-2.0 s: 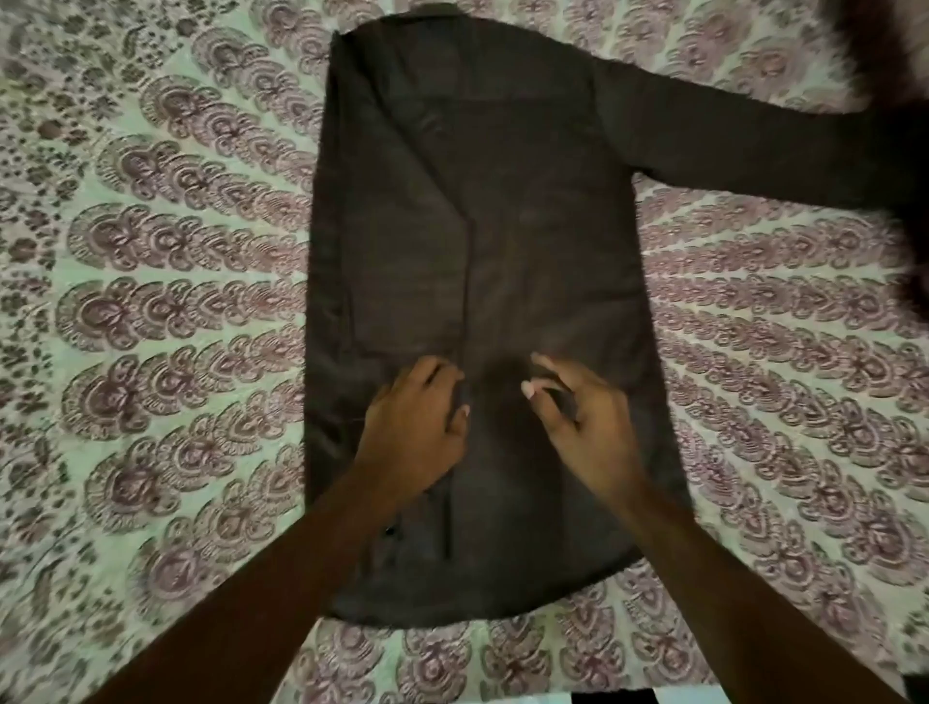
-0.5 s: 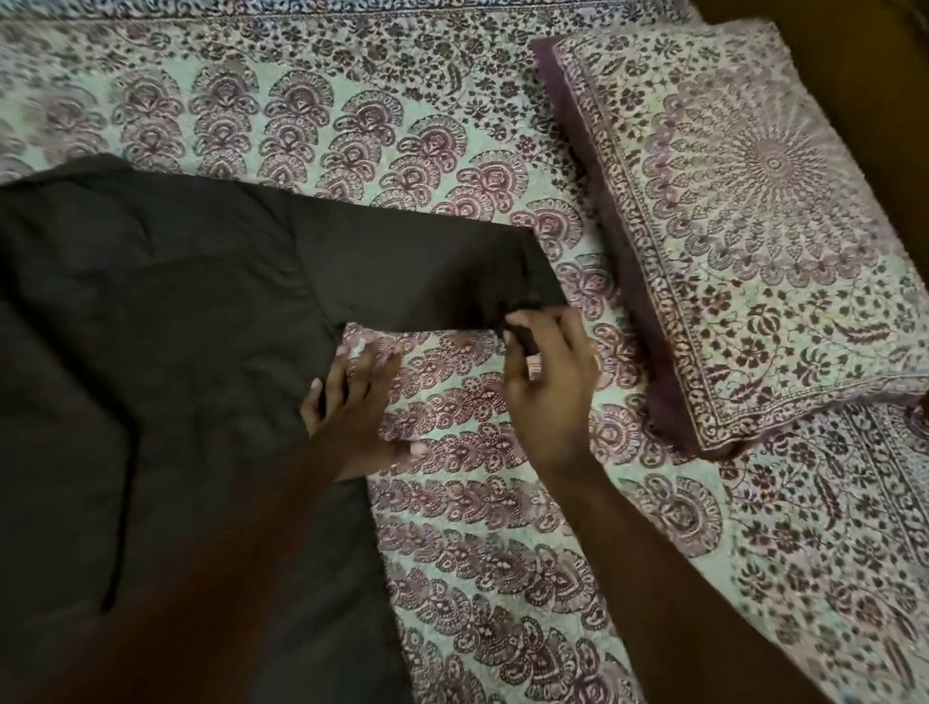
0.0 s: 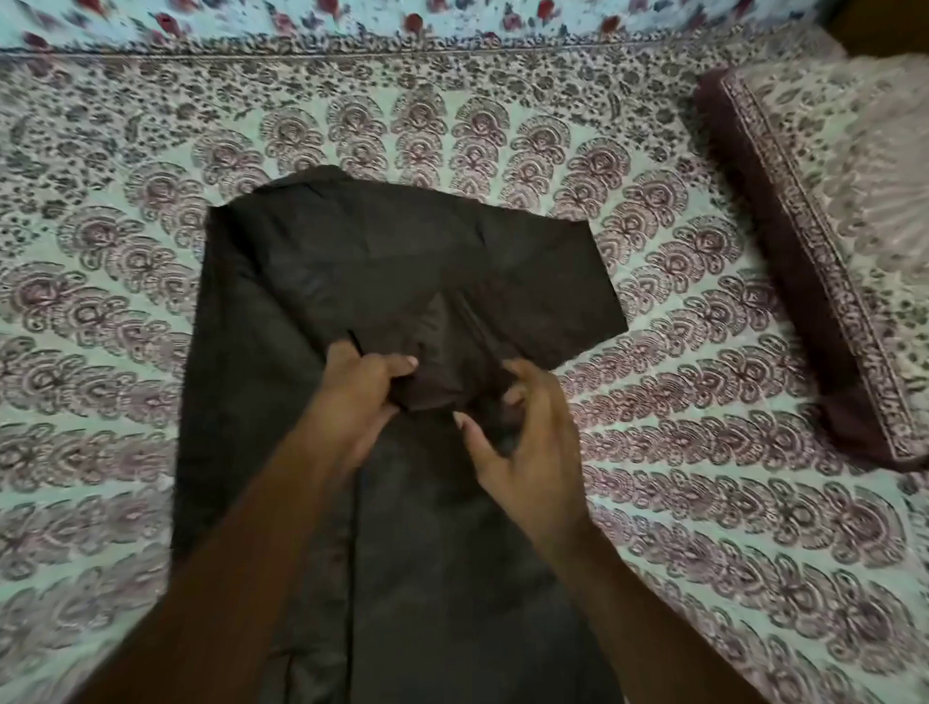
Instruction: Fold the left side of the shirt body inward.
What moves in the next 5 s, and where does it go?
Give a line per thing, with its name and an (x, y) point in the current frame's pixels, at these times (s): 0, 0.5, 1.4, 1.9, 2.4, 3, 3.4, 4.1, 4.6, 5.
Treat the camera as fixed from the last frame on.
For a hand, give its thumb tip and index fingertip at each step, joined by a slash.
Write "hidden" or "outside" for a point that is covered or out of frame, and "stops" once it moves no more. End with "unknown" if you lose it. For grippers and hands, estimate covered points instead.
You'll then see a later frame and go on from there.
dark brown long-sleeved shirt: (385, 457) (358, 438) (343, 435) (351, 434) (352, 456) (363, 483) (363, 503) (339, 500) (342, 481) (345, 474)
left hand: (416, 371)/(409, 337) (96, 283)/(87, 257) (216, 336)/(218, 295) (277, 344)/(267, 301) (340, 378)/(329, 322) (489, 601)/(469, 542) outside/(513, 695) outside outside/(460, 656) (499, 628)/(461, 573)
right hand: (459, 415)/(506, 362) (401, 306)/(428, 302) (392, 322)/(412, 315) (422, 370)/(444, 333) (447, 463)/(472, 419) (531, 607)/(542, 617) (556, 694)/(551, 680) outside/(497, 684) (487, 569)/(465, 511) (498, 523)/(468, 473)

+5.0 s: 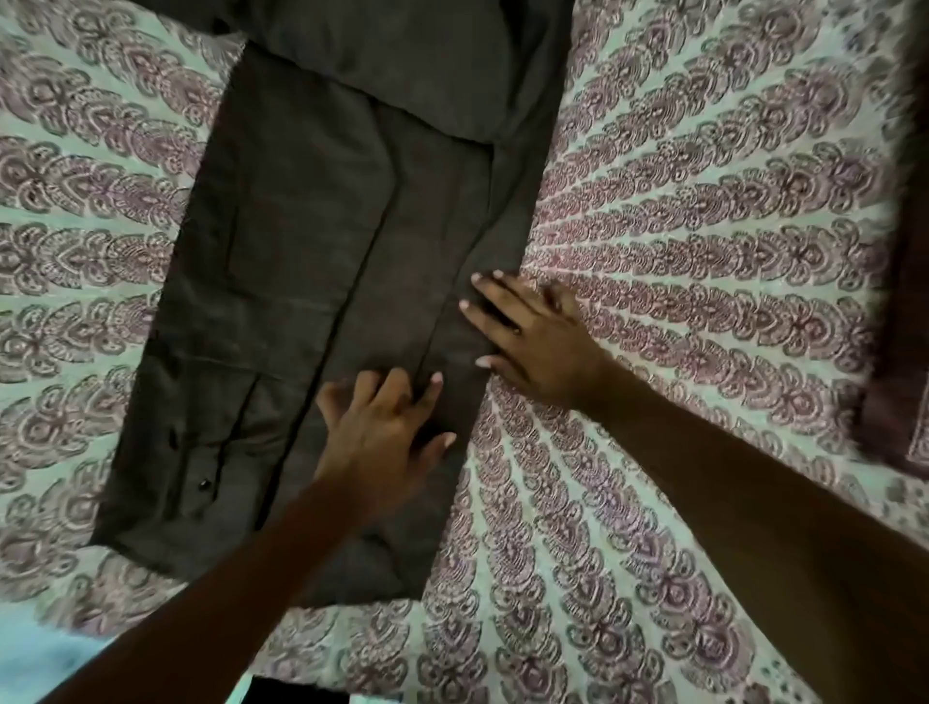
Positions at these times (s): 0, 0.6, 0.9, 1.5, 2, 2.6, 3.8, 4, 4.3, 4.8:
dark brown long-sleeved shirt: (356, 240) (347, 240) (338, 238) (338, 247) (342, 248) (330, 253) (348, 245) (352, 244) (352, 234) (358, 241)
left hand: (446, 435)/(430, 381) (466, 350)/(447, 334) (466, 351)/(449, 335) (464, 353)/(457, 313) (432, 426)/(429, 363) (390, 545)/(388, 461) (468, 325)/(470, 253) stops
right hand: (483, 353)/(473, 300) (514, 204)/(479, 193) (511, 185)/(493, 190) (485, 298)/(470, 247) (469, 328)/(469, 267) (421, 517)/(421, 455) (520, 159)/(534, 100) (526, 112)/(558, 61) (533, 74)/(571, 16) (516, 63)/(562, 13)

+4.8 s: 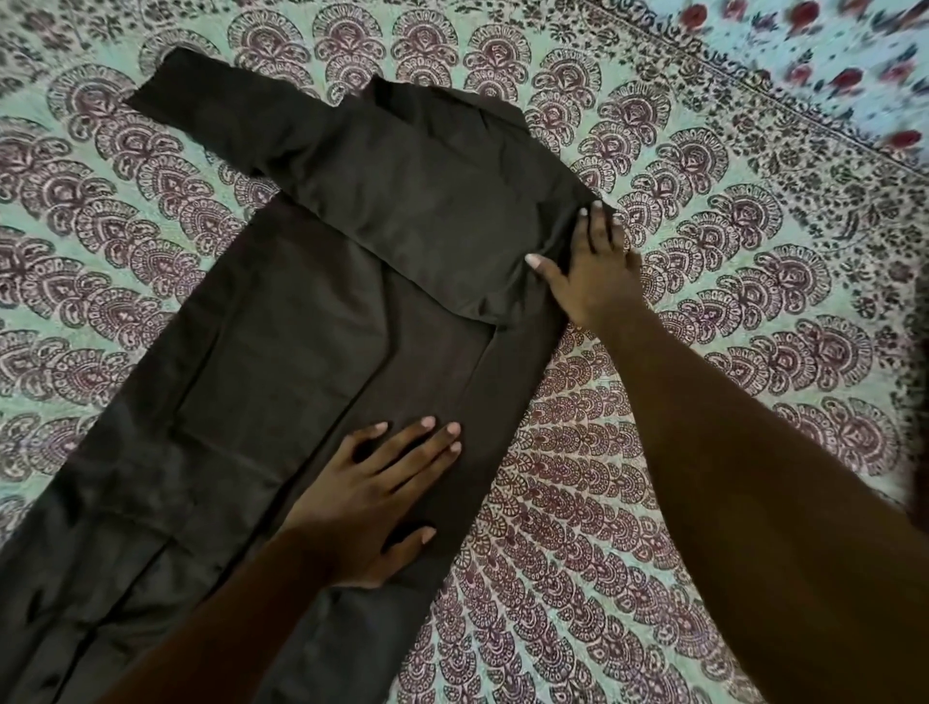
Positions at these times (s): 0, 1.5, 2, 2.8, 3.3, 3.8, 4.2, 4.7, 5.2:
dark brown long-sleeved shirt: (334, 399) (283, 448) (317, 425) (325, 375) (323, 356) (290, 339) (287, 389) (283, 434) (276, 436)
left hand: (428, 525)/(449, 439) outside/(304, 679) outside/(343, 613) (256, 291)/(253, 234) (224, 282)/(230, 227) (227, 287)/(238, 233) (311, 262)/(350, 289) (357, 433)/(379, 404) (341, 433)/(368, 424)
right hand: (536, 256)/(588, 219) outside/(394, 656) outside (350, 308)/(364, 301) (203, 146)/(215, 103) (273, 119)/(280, 108) (394, 325)/(386, 293) (434, 558)/(433, 515) (335, 694)/(442, 637)

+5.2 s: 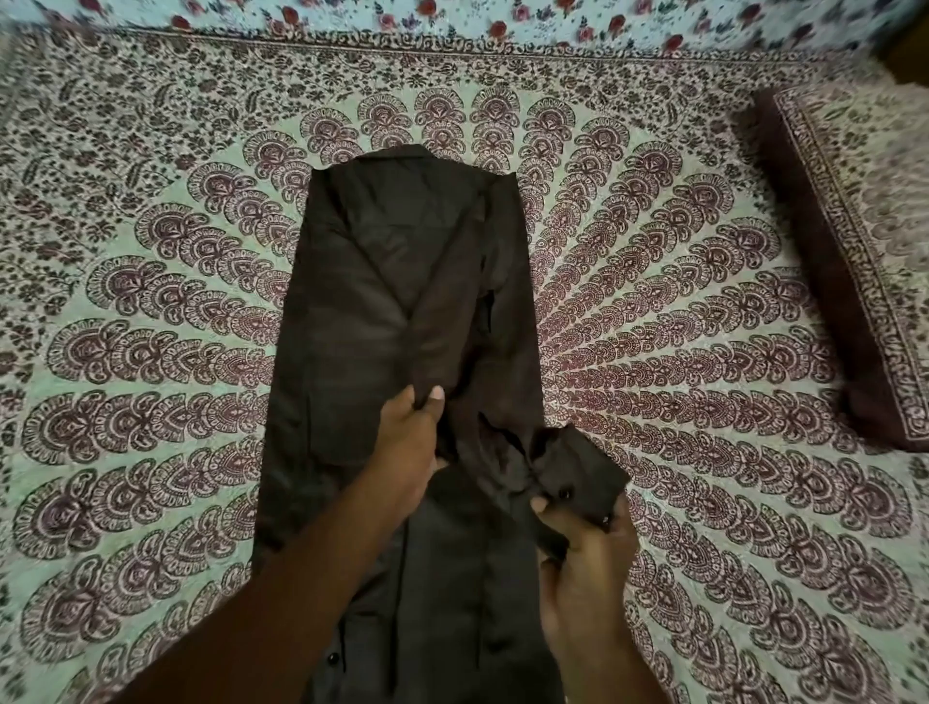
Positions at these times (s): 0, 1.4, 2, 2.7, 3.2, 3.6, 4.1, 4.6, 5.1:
dark brown long-sleeved shirt: (402, 406) (407, 414) (409, 409) (408, 404) (410, 405) (410, 387) (407, 387) (407, 403) (406, 422)
left hand: (437, 388)/(448, 379) (418, 577)/(412, 506) (427, 588)/(410, 515) (429, 587)/(405, 587) (439, 494)/(433, 384) (449, 403)/(444, 357) (450, 429)/(445, 368) (438, 448)/(423, 422) (413, 561)/(392, 520)
right hand: (527, 506)/(567, 452) (473, 599)/(494, 614) (491, 594)/(505, 601) (472, 550)/(507, 529) (467, 413)/(471, 370) (465, 325)/(463, 296) (480, 377)/(479, 334) (471, 493)/(506, 436) (480, 591)/(512, 534)

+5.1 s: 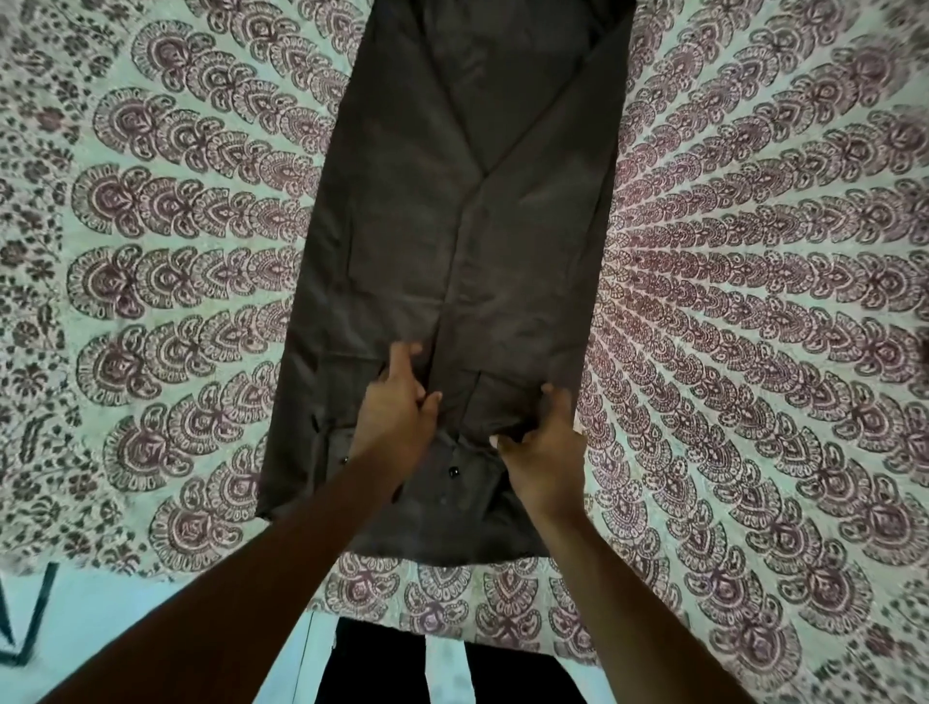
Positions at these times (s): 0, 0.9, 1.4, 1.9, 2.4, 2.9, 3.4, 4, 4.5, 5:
left hand: (434, 396)/(419, 354) (495, 288)/(497, 240) (498, 249)/(500, 190) (494, 256)/(497, 195) stops
right hand: (493, 435)/(535, 393) (524, 262)/(525, 226) (547, 177)/(553, 147) (535, 73)/(540, 23) (583, 18)/outside outside outside (599, 3)/outside (593, 33)/(589, 23) (631, 15)/(619, 13)

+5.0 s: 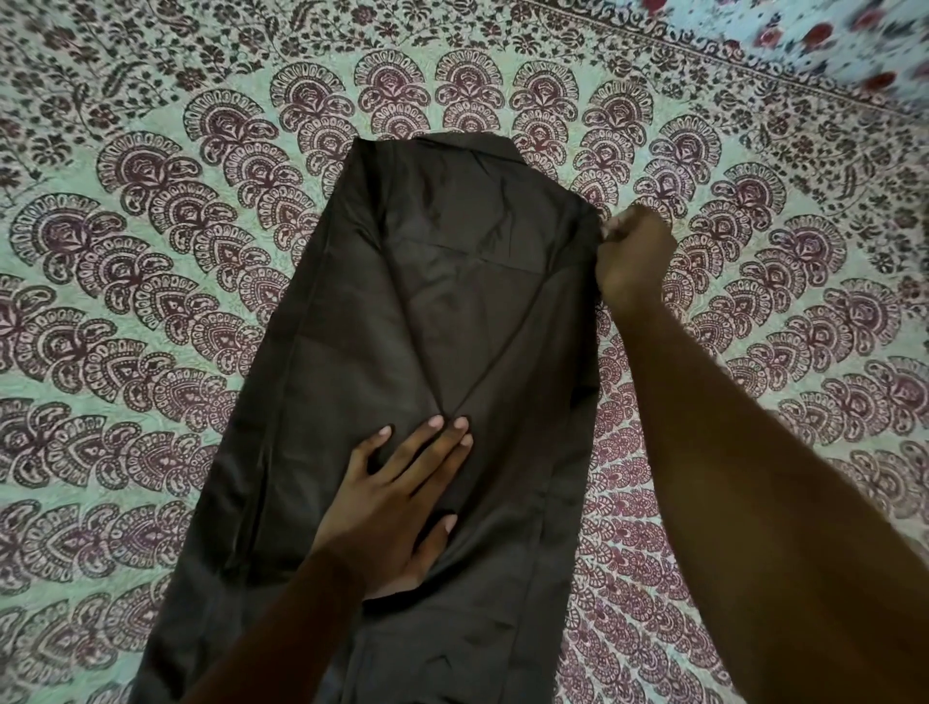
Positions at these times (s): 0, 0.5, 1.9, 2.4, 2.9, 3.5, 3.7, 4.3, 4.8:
dark brown long-sleeved shirt: (395, 494) (392, 492) (392, 487) (392, 500) (378, 561) stops
left hand: (447, 519)/(455, 436) (446, 521)/(456, 437) (448, 519)/(451, 431) (448, 517)/(449, 434) (400, 647)/(409, 570) outside outside outside outside
right hand: (618, 244)/(604, 236) (546, 283)/(588, 260) (516, 272)/(565, 229) (516, 428)/(563, 372) (446, 595)/(461, 515) outside outside outside outside

